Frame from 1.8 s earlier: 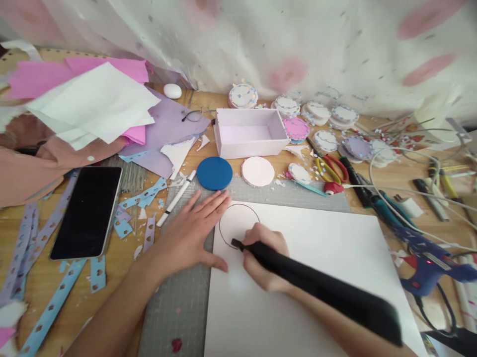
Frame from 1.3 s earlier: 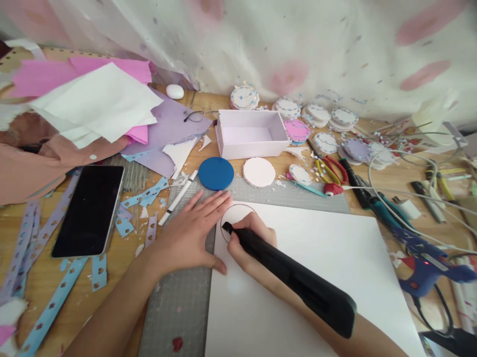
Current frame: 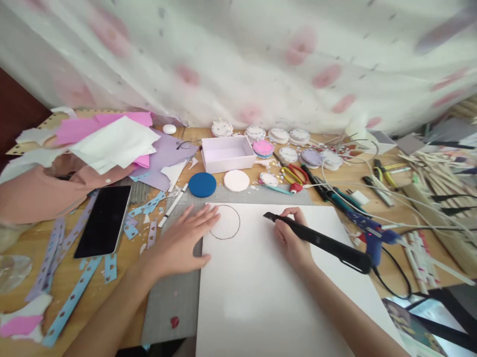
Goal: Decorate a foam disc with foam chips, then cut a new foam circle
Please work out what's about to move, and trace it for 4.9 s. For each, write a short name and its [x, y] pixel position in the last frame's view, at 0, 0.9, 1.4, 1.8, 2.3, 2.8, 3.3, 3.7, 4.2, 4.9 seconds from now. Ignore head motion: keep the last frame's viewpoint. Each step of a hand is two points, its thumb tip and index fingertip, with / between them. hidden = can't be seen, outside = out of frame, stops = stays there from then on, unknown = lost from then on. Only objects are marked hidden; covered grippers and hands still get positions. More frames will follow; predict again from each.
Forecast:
black craft knife: [319, 240] [312, 237] [287, 221] [282, 227] [269, 230] [273, 202] [261, 197] [257, 189] [262, 189] [249, 185]
left hand: [208, 253]/[221, 216] [209, 276]/[224, 257] [237, 264]/[235, 222] [236, 262]/[234, 220] stops
right hand: [278, 220]/[285, 219] [276, 225]/[279, 222] [250, 213]/[255, 210] [244, 217]/[247, 213] [243, 218]/[244, 221] [240, 206]/[241, 201] [228, 207]/[229, 204] [229, 204]/[227, 203] [235, 203]/[232, 203] [223, 204]/[221, 202]

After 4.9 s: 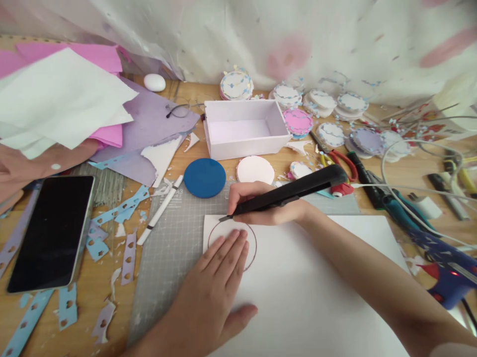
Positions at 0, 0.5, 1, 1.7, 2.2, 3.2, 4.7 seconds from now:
black craft knife: [285, 193] [282, 191] [277, 187] [289, 185] [275, 190] [280, 181] [264, 195]
right hand: [238, 220]/[235, 217] [237, 219]/[234, 216] [238, 220]/[235, 221] [234, 207]/[236, 204] [221, 214]/[235, 199] [233, 216]/[243, 199] [220, 235]/[228, 215]

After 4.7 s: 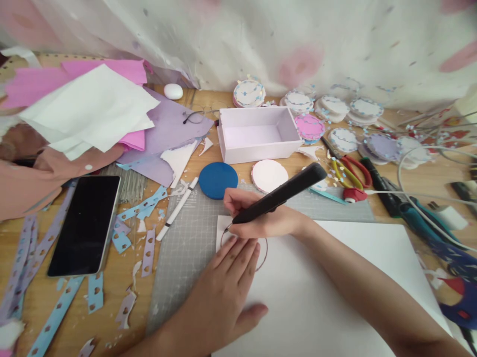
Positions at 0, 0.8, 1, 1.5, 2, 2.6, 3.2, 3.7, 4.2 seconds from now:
black craft knife: [277, 197] [402, 170] [387, 241] outside hidden hidden hidden hidden outside
white foam board with drawn circle: [322, 299] [322, 299] [322, 299] outside outside outside [241, 351] hidden [160, 292]
left hand: [265, 307]/[261, 250] [260, 300]/[265, 248] [250, 281]/[256, 241] [236, 273]/[230, 248] unknown
right hand: [234, 233]/[242, 215] [309, 172]/[309, 177] [312, 203]/[310, 197] [343, 275]/[333, 249] unknown

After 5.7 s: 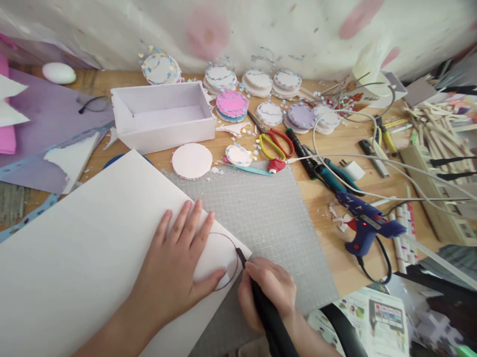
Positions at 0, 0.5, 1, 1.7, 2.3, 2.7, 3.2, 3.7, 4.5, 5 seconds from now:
black craft knife: [268, 312] [279, 335] [317, 282] [313, 293] [325, 289] [337, 264] [307, 268] [316, 277] [355, 276] hidden
white foam board with drawn circle: [104, 278] [104, 278] [104, 278] [104, 278] [104, 278] [104, 278] [104, 278] [104, 278] [72, 323] [161, 305]
right hand: [248, 274]/[242, 280] [254, 290]/[251, 290] [255, 254]/[257, 257] [251, 254]/[250, 264] [255, 259]/[254, 264] [261, 241]/[265, 244] [243, 247]/[245, 252] [248, 252]/[249, 259] [293, 235]/[299, 235] outside

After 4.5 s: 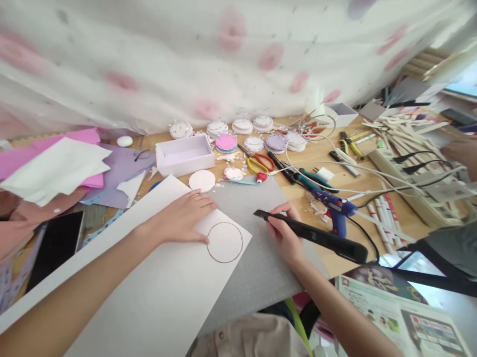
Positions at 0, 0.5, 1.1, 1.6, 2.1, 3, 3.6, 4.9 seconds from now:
black craft knife: [312, 234] outside [393, 259] [312, 235] [311, 233] [292, 226] [217, 233] hidden
white foam board with drawn circle: [130, 293] [186, 292] [237, 291] [243, 289] [243, 288] [248, 277] [251, 267] [251, 265]
right hand: [271, 215]/[275, 216] [380, 240]/[399, 236] [325, 226]/[334, 222] [270, 220]/[273, 220] [269, 223]/[270, 222] [250, 212]/[252, 208] [181, 221]/[177, 216] unknown

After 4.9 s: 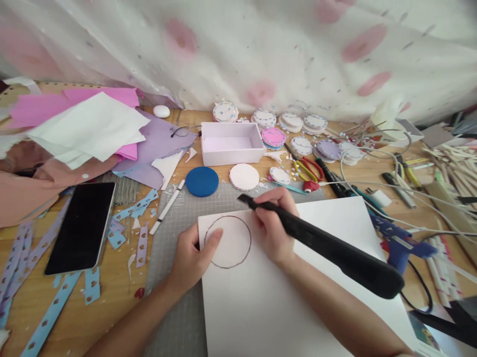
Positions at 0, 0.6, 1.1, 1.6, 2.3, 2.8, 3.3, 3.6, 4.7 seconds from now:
black craft knife: hidden [347, 263] [335, 252] [334, 250] [339, 251] [325, 247] [344, 306] [333, 300] [315, 302]
white foam board with drawn circle: [298, 283] [324, 312] [327, 308] [326, 307] [321, 309] [313, 300] [304, 292] [298, 284] [298, 283]
left hand: [223, 231]/[221, 233] [216, 227]/[213, 239] [216, 278]/[214, 273] [224, 286]/[227, 263] [237, 288]/[233, 253] [230, 262]/[229, 234] [227, 229]/[221, 226] [227, 228]/[223, 226] [229, 228]/[223, 221]

